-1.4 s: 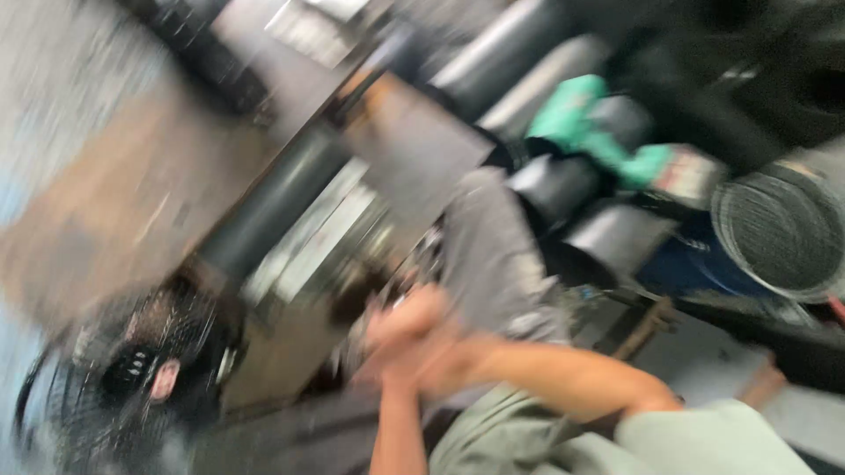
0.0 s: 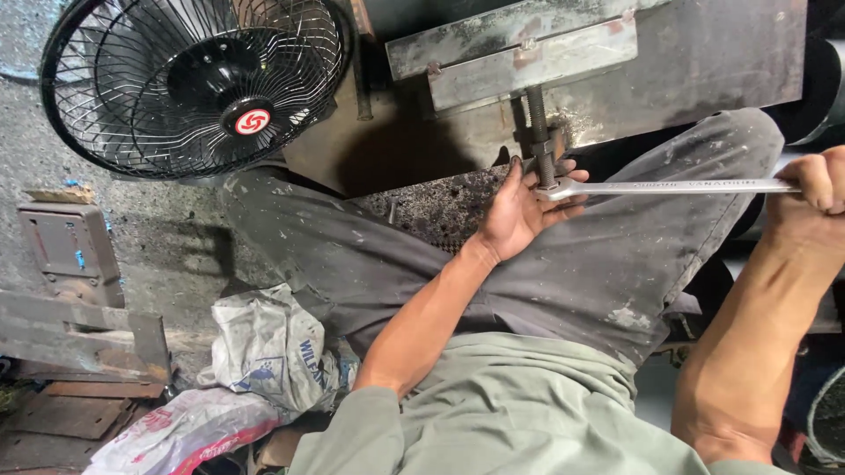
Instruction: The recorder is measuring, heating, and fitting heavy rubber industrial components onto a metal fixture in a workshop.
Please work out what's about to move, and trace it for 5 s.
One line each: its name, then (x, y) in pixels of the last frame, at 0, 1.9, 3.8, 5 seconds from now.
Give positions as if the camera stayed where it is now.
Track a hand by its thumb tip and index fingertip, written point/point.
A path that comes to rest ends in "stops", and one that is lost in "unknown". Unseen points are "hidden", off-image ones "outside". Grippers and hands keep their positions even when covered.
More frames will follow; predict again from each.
left hand: (514, 156)/(571, 163) (499, 158)/(564, 162) (506, 158)/(564, 167) (585, 162)/(577, 171)

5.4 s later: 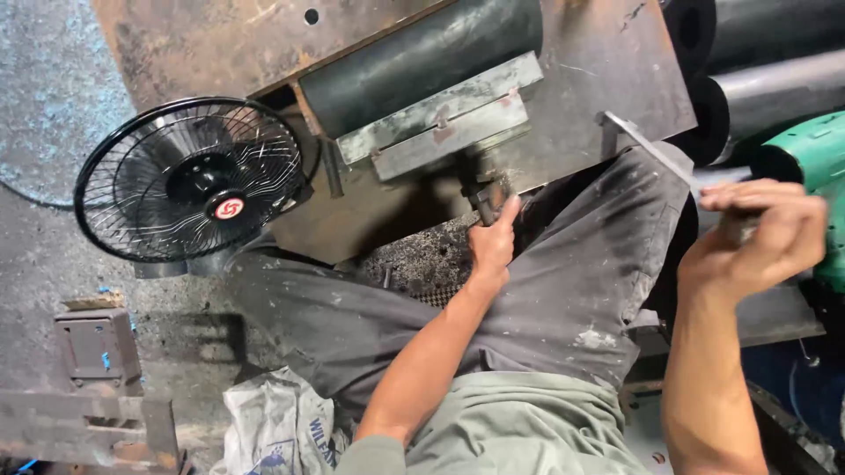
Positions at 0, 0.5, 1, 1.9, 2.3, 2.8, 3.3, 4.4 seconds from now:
silver combination wrench: (673, 168) (633, 170) stops
left hand: (517, 199)/(509, 219) (498, 209)/(509, 219) (486, 214)/(512, 212) (494, 217)/(514, 218) (519, 209)/(504, 232) (528, 209)/(520, 227) (502, 223)/(509, 222) (484, 218)/(513, 220)
right hand: (793, 211)/(745, 219) (641, 223)/(647, 232) (625, 229)/(638, 218) (628, 228)/(640, 218) (631, 231)/(641, 221) (638, 235)/(644, 223) (636, 235)/(643, 222) (627, 227)/(645, 212)

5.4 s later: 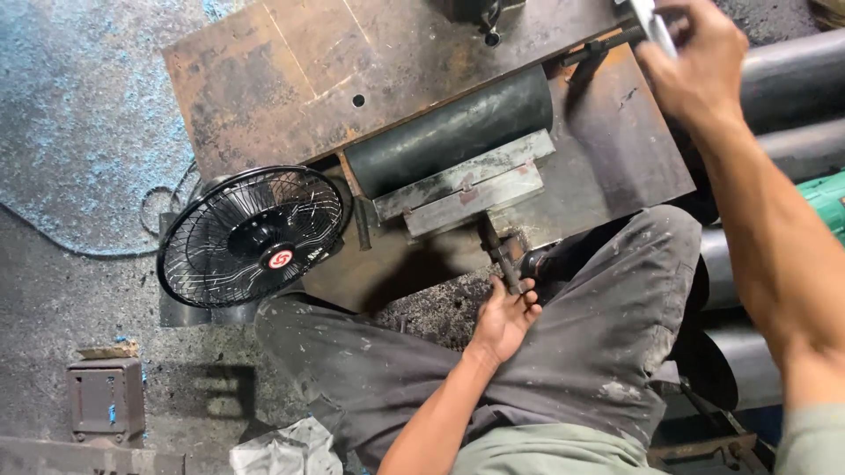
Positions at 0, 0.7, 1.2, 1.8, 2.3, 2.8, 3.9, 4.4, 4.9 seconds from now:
welded metal channel block: (467, 185) (467, 185) (456, 179) (462, 179) (462, 185) (457, 178) (462, 186) (460, 175) (316, 92)
left hand: (500, 279)/(521, 278) (453, 255)/(438, 232) (444, 224)/(441, 154) (449, 225)/(443, 161) (454, 225)/(445, 161) (452, 224)/(440, 160) (447, 231)/(445, 169) (450, 227)/(424, 168) (292, 29)/(259, 39)
right hand: (659, 55)/(667, 28) (525, 280)/(493, 299) (512, 282)/(494, 292) (526, 274)/(490, 281) (522, 280)/(513, 275) (529, 269)/(494, 277) (515, 291)/(503, 280) (520, 276)/(497, 280) (523, 277)/(498, 274)

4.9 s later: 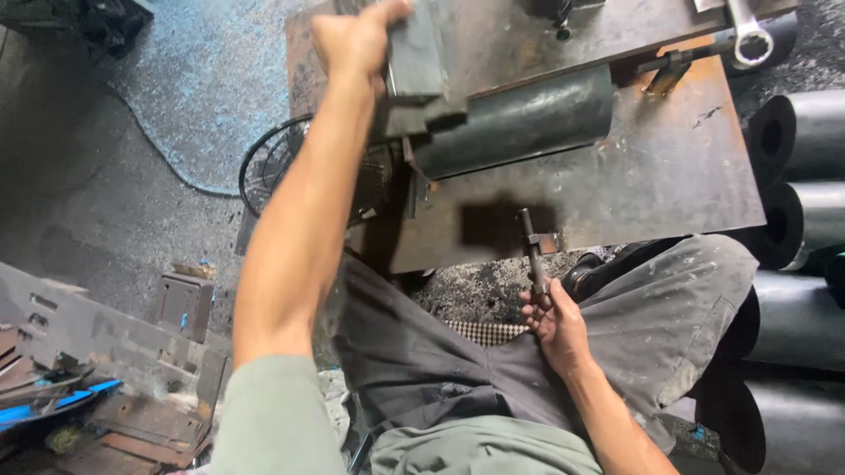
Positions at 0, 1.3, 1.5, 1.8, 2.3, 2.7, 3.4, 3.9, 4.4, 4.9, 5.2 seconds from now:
long steel clamping bolt: (532, 251) (525, 225) stops
welded metal channel block: (409, 66) (397, 24) stops
black D-shaped rubber fender with drilled holes: (512, 123) (498, 111) (512, 125) (585, 158) (689, 160) (703, 172) (763, 147) (750, 194) (731, 207) (708, 199) (707, 203)
left hand: (402, 5)/(375, 12) (455, 267)/(449, 252) (445, 244)/(436, 226) (487, 196)/(451, 168) (593, 196)/(556, 182) (631, 206)/(585, 183) outside/(833, 137) (684, 206)/(656, 187) (614, 240)/(594, 218) (605, 248)/(580, 205) (605, 248)/(578, 205)
right hand: (559, 282)/(536, 275) (571, 68)/(595, 57) (572, 119)/(610, 109) (655, 179)/(694, 176) (797, 180)/(809, 194) outside/(805, 218) (813, 226)/(758, 227) outside/(836, 238) (805, 232)/(821, 223) (618, 186)/(633, 175) (668, 195)/(665, 183)

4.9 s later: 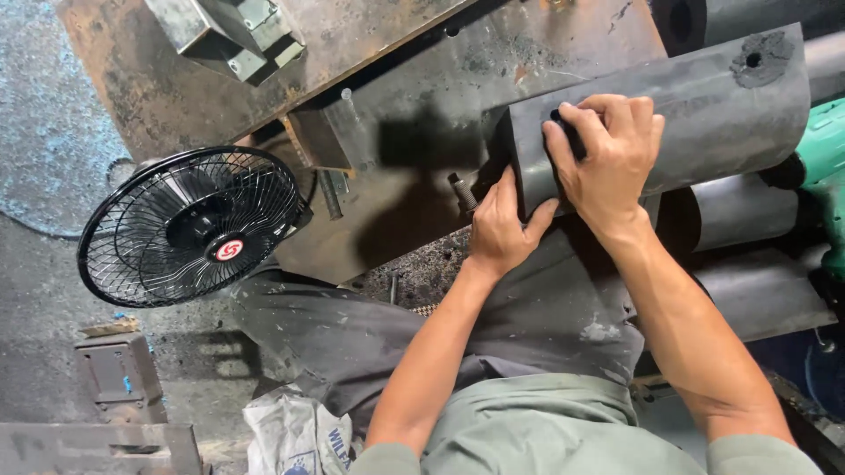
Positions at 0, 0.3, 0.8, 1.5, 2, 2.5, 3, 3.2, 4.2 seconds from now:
right hand: (551, 128)/(565, 112) (607, 121)/(602, 111) (562, 180)/(570, 113) (690, 99)/(716, 39) (733, 125)/(780, 57) (727, 131)/(734, 83) (748, 126)/(756, 73) (820, 82)/(821, 44) (607, 161)/(607, 112)

